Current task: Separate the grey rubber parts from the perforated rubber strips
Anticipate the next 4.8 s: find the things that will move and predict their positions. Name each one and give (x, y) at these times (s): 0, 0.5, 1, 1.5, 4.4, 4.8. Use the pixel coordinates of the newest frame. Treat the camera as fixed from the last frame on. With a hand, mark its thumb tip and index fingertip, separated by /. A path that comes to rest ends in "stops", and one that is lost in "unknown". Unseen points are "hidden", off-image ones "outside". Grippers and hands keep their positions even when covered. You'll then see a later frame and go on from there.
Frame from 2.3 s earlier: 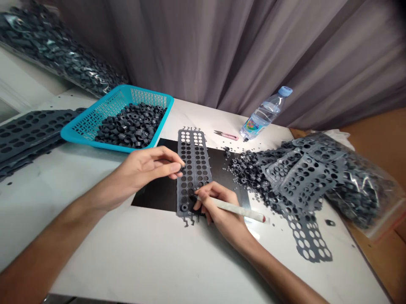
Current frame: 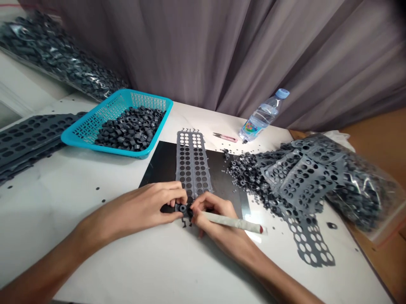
white pen-shaped tool: (230, 222) (229, 222) (227, 224) (235, 219) hidden (228, 200)
grey rubber strip with empty holes: (193, 174) (193, 174) (192, 174) (192, 175) hidden (204, 167)
small grey rubber ring: (183, 208) (182, 208) (182, 207) (174, 163) hidden hidden
left hand: (181, 210)/(183, 211) (182, 210)/(183, 211) (185, 209)/(184, 212) (173, 157)/(174, 159) (190, 137)/(191, 136) (160, 126)/(161, 122)
right hand: (198, 214)/(195, 214) (194, 209)/(192, 214) (193, 209)/(192, 216) (201, 200)/(199, 209) unknown

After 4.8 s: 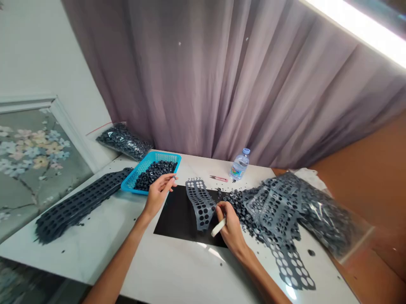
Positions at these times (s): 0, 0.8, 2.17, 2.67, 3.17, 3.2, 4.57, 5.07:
white pen-shaped tool: (219, 227) (302, 186) hidden hidden (291, 201) (290, 203) (208, 250) (216, 232)
grey rubber strip with empty holes: (201, 203) (250, 182) (264, 194) stops
grey rubber strip filled with round parts: hidden hidden hidden (84, 183) (139, 207) (152, 219) (194, 205) (195, 198)
left hand: (176, 179)/(176, 175) (165, 177)/(169, 173) unknown
right hand: (218, 208)/(217, 208) (272, 170)/(272, 169) unknown

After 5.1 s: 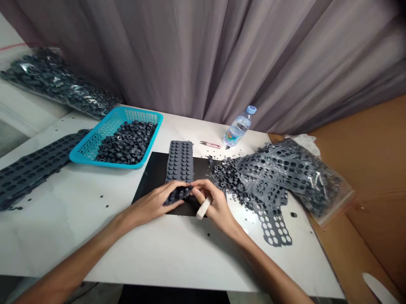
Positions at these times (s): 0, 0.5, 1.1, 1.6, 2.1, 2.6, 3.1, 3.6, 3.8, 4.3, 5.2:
white pen-shaped tool: (204, 207) (196, 209) (191, 221) (200, 225) (201, 221) (196, 223) (203, 222) (203, 225) (200, 228) (200, 225) (202, 232)
grey rubber strip filled with round parts: (180, 170) (180, 167) (178, 170) (178, 172) (178, 170) (178, 172) (179, 179) stops
left hand: (183, 204)/(189, 187) (182, 189)/(183, 186) (180, 197)/(180, 195) (182, 201)/(183, 195) (183, 197)/(185, 195) (178, 202)/(185, 194) (180, 218)/(186, 204) (183, 212)/(183, 206) (183, 211)/(186, 207) (187, 206)/(191, 203) (179, 198)/(184, 190)
right hand: (194, 190)/(191, 185) (191, 190)/(189, 181) (192, 197)/(191, 200) (193, 201)/(191, 194) (193, 198)/(188, 192) (190, 201)/(189, 200) (199, 200)/(196, 200) (199, 211)/(200, 211) (197, 212)/(200, 211) (194, 213)/(197, 208) (196, 216)/(184, 200)

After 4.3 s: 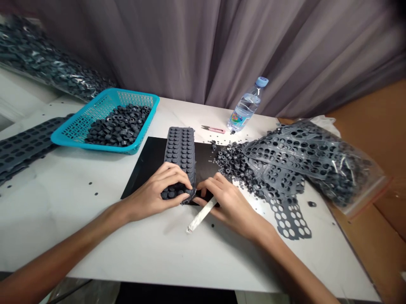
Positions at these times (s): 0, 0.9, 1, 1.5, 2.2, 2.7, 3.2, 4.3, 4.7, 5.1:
white pen-shaped tool: (202, 215) (205, 222) (204, 222) (199, 224) (215, 192) (209, 195) (251, 177) (227, 214) stops
left hand: (187, 193)/(191, 190) (178, 183)/(183, 174) (177, 183)/(183, 172) (178, 183)/(183, 170) (181, 196)/(190, 181) (178, 194)/(185, 183) (181, 199)/(186, 177) (184, 197)/(187, 184) stops
right hand: (196, 201)/(199, 195) (197, 203)/(183, 185) (196, 203)/(183, 181) (195, 206)/(182, 177) (200, 184)/(203, 189) (205, 194)/(204, 197) (233, 163)/(228, 177) (203, 198)/(199, 201) stops

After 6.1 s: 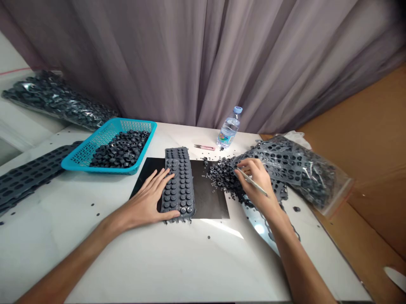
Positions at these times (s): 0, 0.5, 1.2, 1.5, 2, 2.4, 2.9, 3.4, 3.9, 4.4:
white pen-shaped tool: (252, 182) (224, 207) (216, 217) (214, 222) (210, 226) (209, 238) (211, 223) (211, 232) (212, 225) (224, 211)
left hand: (177, 212)/(176, 175) (177, 156)/(173, 147) (182, 188)/(183, 182) (180, 206)/(181, 200) (183, 206)/(179, 200) (183, 205)/(180, 197) (185, 206)/(181, 196) (185, 206)/(183, 195) (186, 207)/(184, 193) (183, 208)/(178, 199)
right hand: (239, 169)/(239, 167) (201, 196)/(202, 197) (192, 204)/(192, 204) (190, 211)/(188, 210) (188, 211)/(185, 207) (186, 211)/(182, 203) (189, 212)/(187, 210) (188, 210)/(184, 203) (201, 194)/(198, 185) (204, 194)/(204, 190)

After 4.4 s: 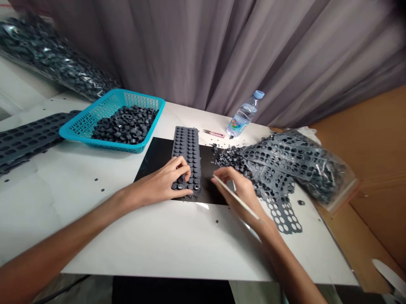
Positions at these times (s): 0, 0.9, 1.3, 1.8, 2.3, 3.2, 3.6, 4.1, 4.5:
white pen-shaped tool: (237, 198) (219, 222) (213, 225) (227, 214) (223, 219) (219, 226) (212, 229) (251, 187) (225, 207)
left hand: (193, 191)/(187, 182) (195, 191)/(189, 186) (195, 191)/(189, 186) (195, 192)/(189, 187) (195, 192)/(190, 187) (195, 192)/(189, 188) (197, 192)/(190, 187) (196, 195)/(190, 189) (189, 184)/(191, 181)
right hand: (216, 179)/(216, 176) (194, 193)/(193, 186) (194, 191)/(193, 184) (200, 196)/(199, 192) (198, 193)/(197, 192) (196, 194)/(193, 186) (198, 192)/(194, 186) (244, 169)/(245, 161) (201, 190)/(200, 187)

